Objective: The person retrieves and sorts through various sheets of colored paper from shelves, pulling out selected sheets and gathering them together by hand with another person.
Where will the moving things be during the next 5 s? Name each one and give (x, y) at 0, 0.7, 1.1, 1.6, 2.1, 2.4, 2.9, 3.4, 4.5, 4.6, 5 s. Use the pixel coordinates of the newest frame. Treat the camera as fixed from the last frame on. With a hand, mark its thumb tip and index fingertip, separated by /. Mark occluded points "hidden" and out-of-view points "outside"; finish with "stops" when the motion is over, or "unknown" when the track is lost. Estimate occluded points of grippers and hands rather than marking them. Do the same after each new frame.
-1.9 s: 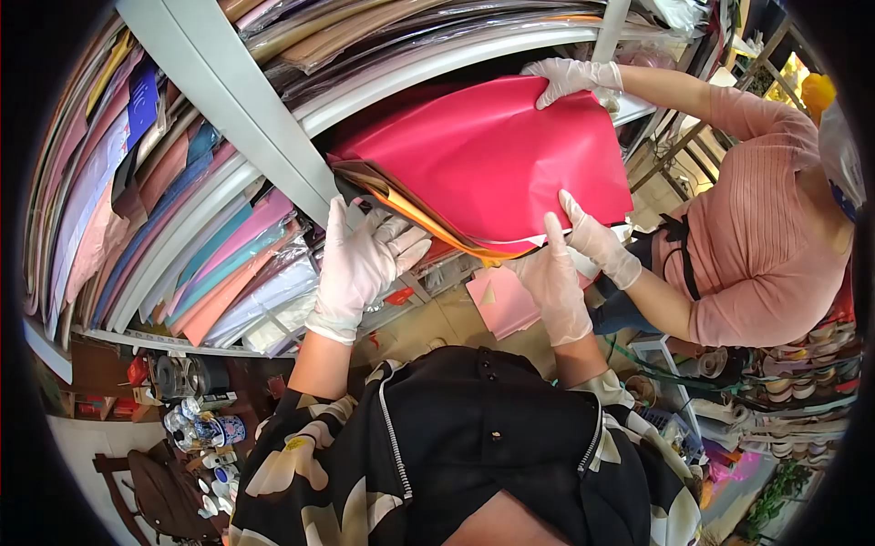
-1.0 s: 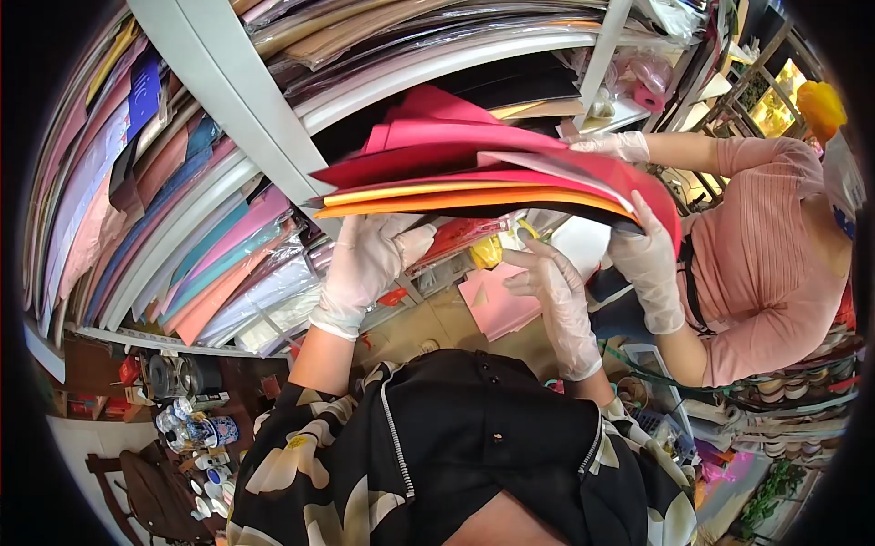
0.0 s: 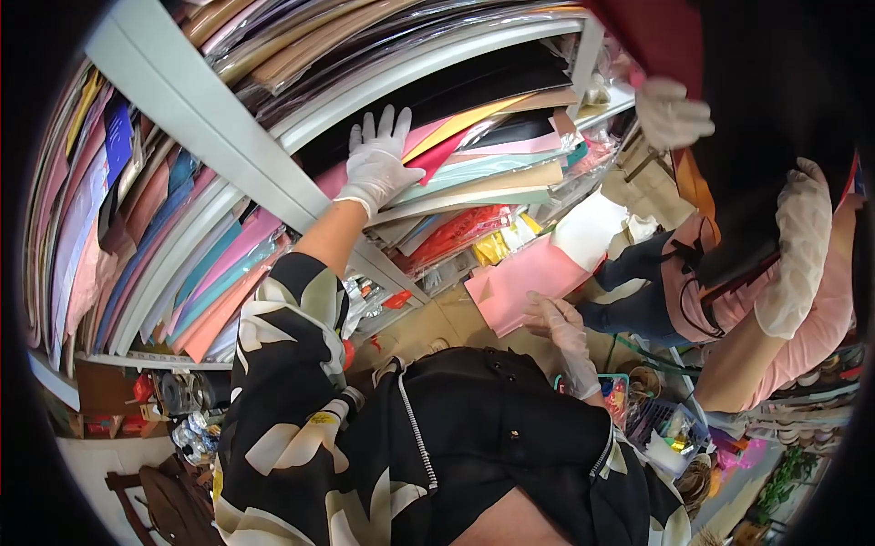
black-topped paper stack with yellow sheets: (444, 98) (454, 88) (465, 79) (476, 84) (470, 97) (465, 96) (494, 83) (504, 78) (498, 85) (500, 85) (492, 76)
left hand: (420, 173)/(404, 109) (397, 119)/(397, 89) (395, 119)/(400, 103) (377, 123)/(391, 106) (408, 172)/(408, 133) (424, 172)/(408, 129) (461, 98)/(442, 75) (451, 83)/(454, 70) (436, 79)/(443, 67) (434, 103)/(441, 94) (451, 128)/(450, 98)
right hand: (544, 300)/(532, 295) (560, 315)/(550, 313) (560, 319)/(548, 314) (565, 279)/(552, 272) (532, 128)/(529, 137) (510, 96)/(513, 102) (497, 90)/(501, 88) (503, 89)/(502, 104) (503, 105)/(499, 106) (501, 105)/(500, 106) (517, 85)/(502, 83)

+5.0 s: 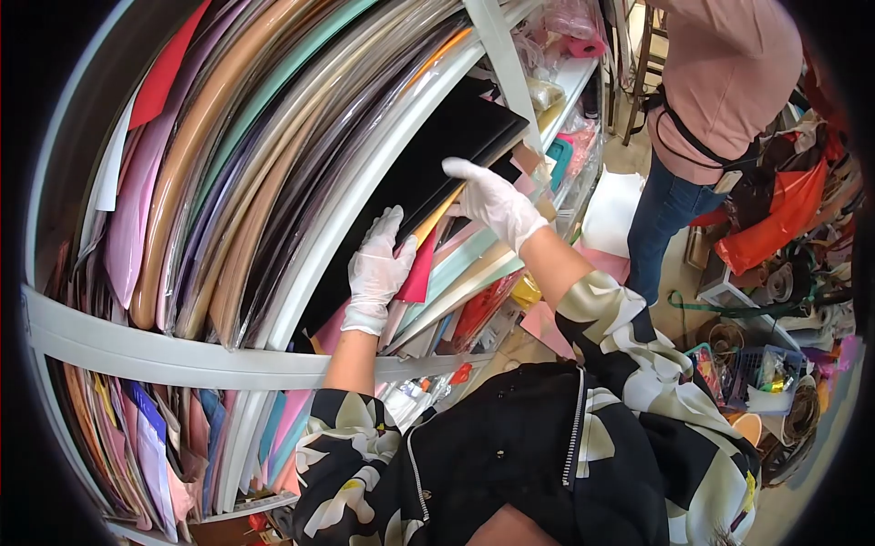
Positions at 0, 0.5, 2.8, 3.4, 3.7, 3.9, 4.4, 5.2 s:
black-topped paper stack with yellow sheets: (413, 184) (430, 203) (509, 186) (657, 118) (657, 118) (657, 118) hidden hidden
cream, gray and purple paper stack: hidden hidden (399, 194) (399, 194) (399, 194) (407, 170) (387, 158) (405, 166)
left hand: (413, 241)/(397, 209) (453, 310)/(444, 284) (468, 252)/(506, 230) (401, 226)/(376, 202) (401, 222)/(390, 196) (385, 218)/(378, 193) (347, 195)/(336, 187) (380, 211)/(368, 197)
right hand: (449, 166)/(437, 166) (486, 179)/(481, 190) (693, 276)/(679, 266) (713, 323)/(675, 262) (631, 318)/(606, 290) (629, 321)/(609, 300) (636, 325)/(620, 313) (623, 331)/(607, 324)

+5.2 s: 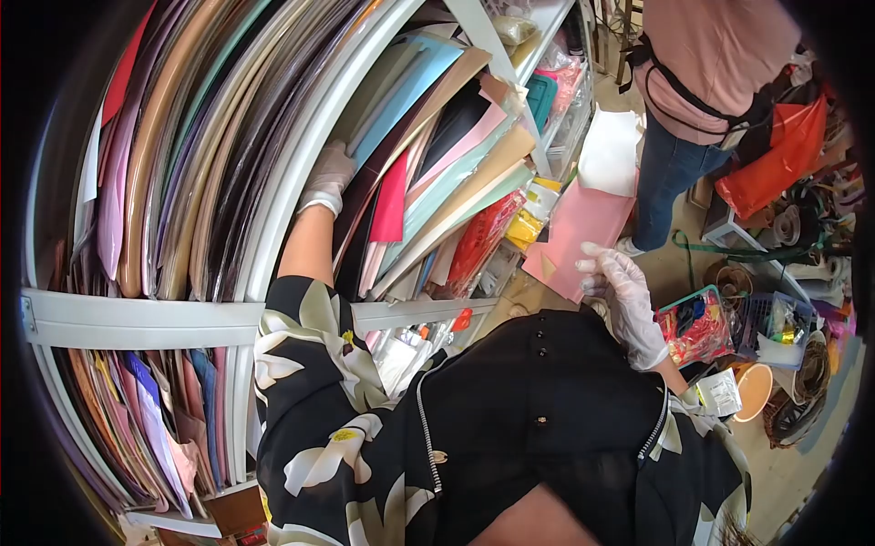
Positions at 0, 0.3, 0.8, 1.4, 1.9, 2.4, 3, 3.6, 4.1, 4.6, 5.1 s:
cream, gray and purple paper stack: (366, 109) (363, 105) (391, 124) (408, 158) (423, 160) (421, 160) (408, 178) (423, 180) (432, 171) (432, 171) (462, 167)
left hand: (350, 157)/(339, 147) (343, 146)/(332, 138) (348, 194)/(352, 177) (372, 242)/(370, 216) (368, 233)/(362, 208) (424, 264)/(401, 197) (392, 256)/(402, 221) (386, 267)/(390, 227) (374, 275)/(378, 235) (372, 277)/(375, 239) (360, 281)/(358, 252)
right hand: (609, 256)/(591, 249) (627, 260)/(611, 254) (583, 219)/(560, 214) (537, 107)/(507, 116) (550, 152)/(520, 133) (556, 156)/(524, 130) (510, 193)/(492, 178) (501, 207)/(488, 196) (524, 205)/(511, 191) (525, 203)/(509, 190) (531, 207)/(523, 191)

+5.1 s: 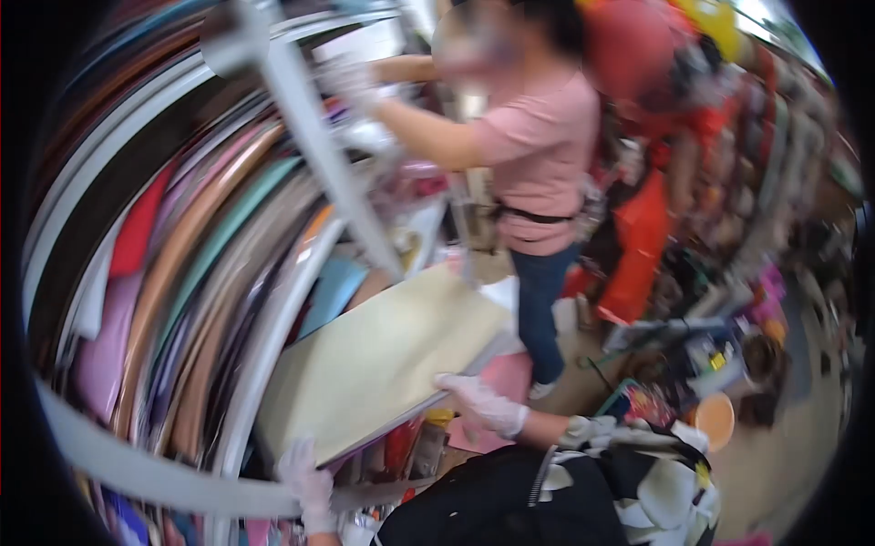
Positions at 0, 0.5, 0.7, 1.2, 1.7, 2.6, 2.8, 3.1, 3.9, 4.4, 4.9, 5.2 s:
cream, gray and purple paper stack: (383, 366) (390, 362) (393, 358) (389, 366) (370, 371) (382, 359) (383, 342) (378, 316) hidden hidden hidden hidden
red, light blue and maroon paper stack: (332, 293) (332, 293) (332, 293) (332, 293) (332, 293) (332, 293) (332, 293) (332, 293) (332, 293) (332, 293) (332, 293) (304, 334)
left hand: (315, 464)/(310, 440) (319, 464)/(316, 445) (318, 462)/(315, 442) (316, 464)/(315, 441) (318, 466)/(313, 440) (341, 448)/(339, 420) (348, 433)/(336, 402) (317, 410)/(267, 390) (283, 367)/(260, 347) (288, 355)/(271, 342) (281, 348)/(271, 334) (263, 342)/(254, 330)
right hand: (437, 383)/(429, 374) (437, 377)/(423, 368) (439, 379)/(425, 372) (438, 377)/(433, 376) (435, 377)/(427, 364) (473, 349)/(466, 352) (479, 337)/(470, 341) (500, 327)/(487, 330) (528, 404)/(517, 405) (521, 409)/(512, 411) (528, 410)/(521, 411) (529, 410)/(521, 411)

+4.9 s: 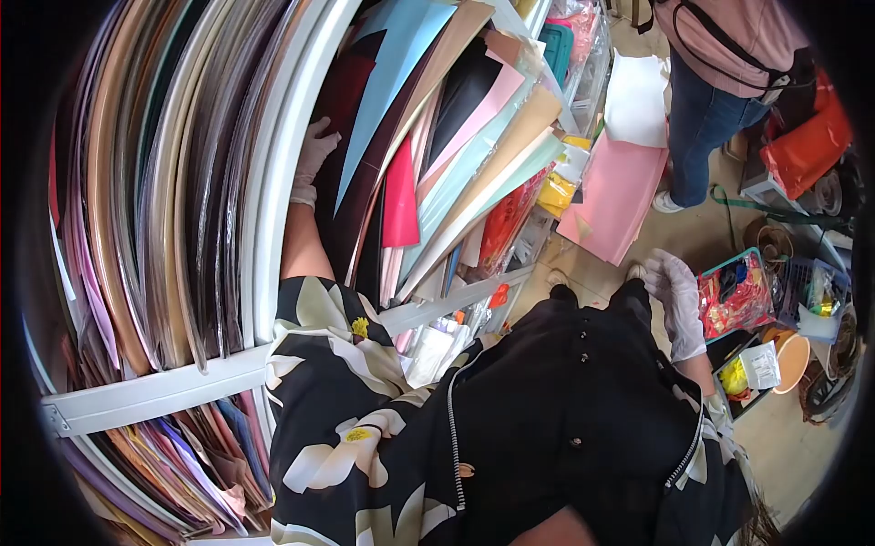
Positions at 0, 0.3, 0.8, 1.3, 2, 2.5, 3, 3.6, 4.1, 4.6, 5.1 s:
red, light blue and maroon paper stack: (358, 116) (353, 114) (361, 113) (363, 107) (357, 120) (366, 117) (361, 115) (364, 101) (358, 128) (386, 151) (377, 159)
left hand: (337, 134)/(324, 118) (317, 132)/(304, 120) (343, 124)/(325, 118) (349, 152)/(332, 129) (342, 155)/(335, 116) (327, 141)/(323, 129) (361, 161)/(342, 134) (344, 147)/(339, 117) (349, 177)/(352, 150) (369, 213)/(373, 175) (403, 237)/(377, 185)
right hand: (669, 259)/(658, 252) (671, 260)/(659, 253) (677, 259)/(664, 250) (678, 259)/(667, 252) (676, 258)/(663, 250) (682, 259)/(670, 250) (674, 251)/(661, 243) (681, 254)/(669, 248) (682, 255)/(671, 248) (524, 165)/(523, 165) (505, 123)/(490, 111)

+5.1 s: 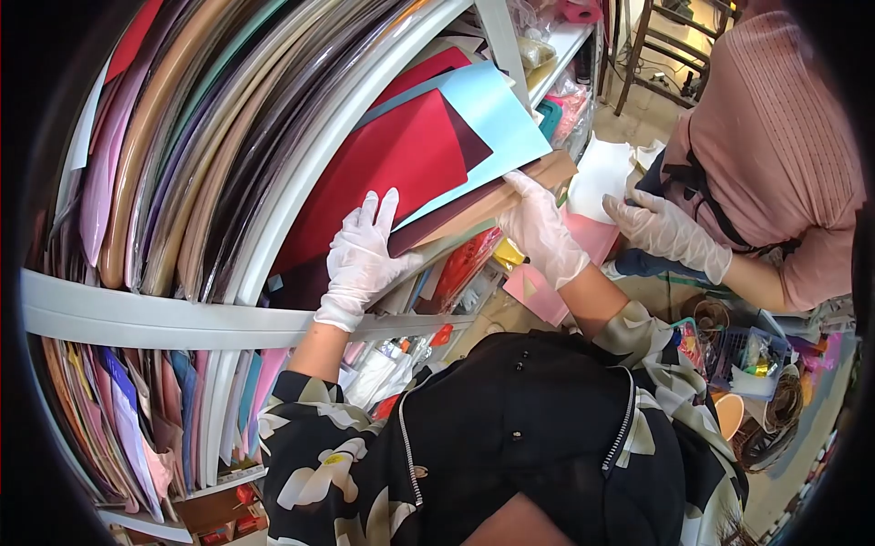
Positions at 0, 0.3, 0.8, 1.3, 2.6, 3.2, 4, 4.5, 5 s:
red, light blue and maroon paper stack: (403, 167) (401, 165) (413, 188) (410, 184) (413, 190) (429, 206) (420, 196) stops
left hand: (397, 242)/(390, 190) (385, 231)/(393, 191) (406, 262)/(430, 221) (410, 258)/(418, 211) (419, 259)/(422, 211) (414, 269)/(439, 231) (432, 245)/(463, 196) (471, 256)/(481, 229) (372, 222)/(338, 188)
right hand: (508, 168)/(497, 156) (502, 177)/(488, 170) (481, 206)/(476, 204) (472, 201)/(467, 184) (458, 245)/(449, 232) (478, 283)/(467, 273) (515, 285)/(499, 281) (529, 278)/(514, 279) (530, 279)/(517, 282)

